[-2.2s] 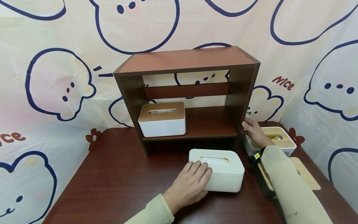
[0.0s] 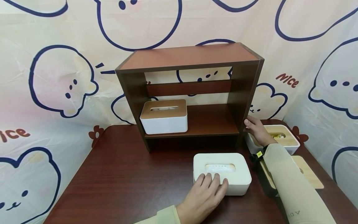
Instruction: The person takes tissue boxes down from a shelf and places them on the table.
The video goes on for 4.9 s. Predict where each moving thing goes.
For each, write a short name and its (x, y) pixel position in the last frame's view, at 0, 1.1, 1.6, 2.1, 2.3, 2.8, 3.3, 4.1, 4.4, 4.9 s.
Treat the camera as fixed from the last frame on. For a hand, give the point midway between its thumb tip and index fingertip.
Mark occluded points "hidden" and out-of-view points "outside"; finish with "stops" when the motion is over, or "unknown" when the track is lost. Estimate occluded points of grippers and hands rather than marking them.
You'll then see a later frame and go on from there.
left hand: (218, 186) (216, 186) (217, 186) (216, 189) (215, 192) (214, 194) (211, 192) (210, 190) (207, 188) (206, 188)

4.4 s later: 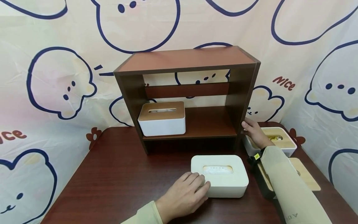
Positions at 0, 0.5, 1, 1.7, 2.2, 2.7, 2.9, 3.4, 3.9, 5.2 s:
left hand: (204, 189) (203, 190) (190, 170) (177, 151) (170, 142) (167, 137) (167, 133) (166, 128) (167, 125) (163, 126)

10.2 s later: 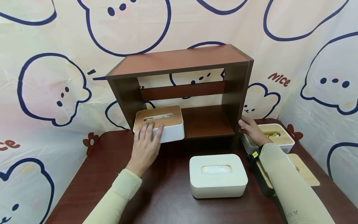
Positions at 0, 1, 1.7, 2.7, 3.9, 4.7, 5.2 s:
white tissue box with wooden lid: (159, 124) (159, 124) (159, 125) (158, 130) (156, 134) (157, 135) (157, 137)
left hand: (157, 133) (157, 132) (157, 134) (156, 139) (154, 145) (154, 147) (154, 149)

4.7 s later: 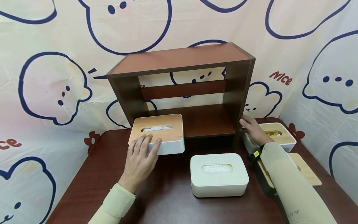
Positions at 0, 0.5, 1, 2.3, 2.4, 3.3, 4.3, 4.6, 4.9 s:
white tissue box with wooden lid: (157, 134) (157, 136) hidden (155, 139) (155, 139) (154, 143) (148, 150) (146, 151) (145, 153)

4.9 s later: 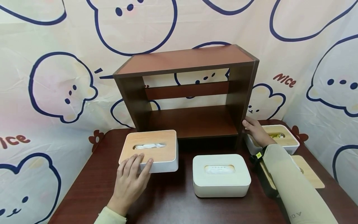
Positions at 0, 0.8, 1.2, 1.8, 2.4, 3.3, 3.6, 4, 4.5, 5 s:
white tissue box with wooden lid: (149, 151) (145, 157) (144, 159) (145, 163) (146, 166) (148, 170) (148, 171) (150, 172) stops
left hand: (146, 165) (142, 171) (141, 172) (141, 174) (141, 177) (144, 180) (143, 180) (144, 182) (144, 187) (145, 188)

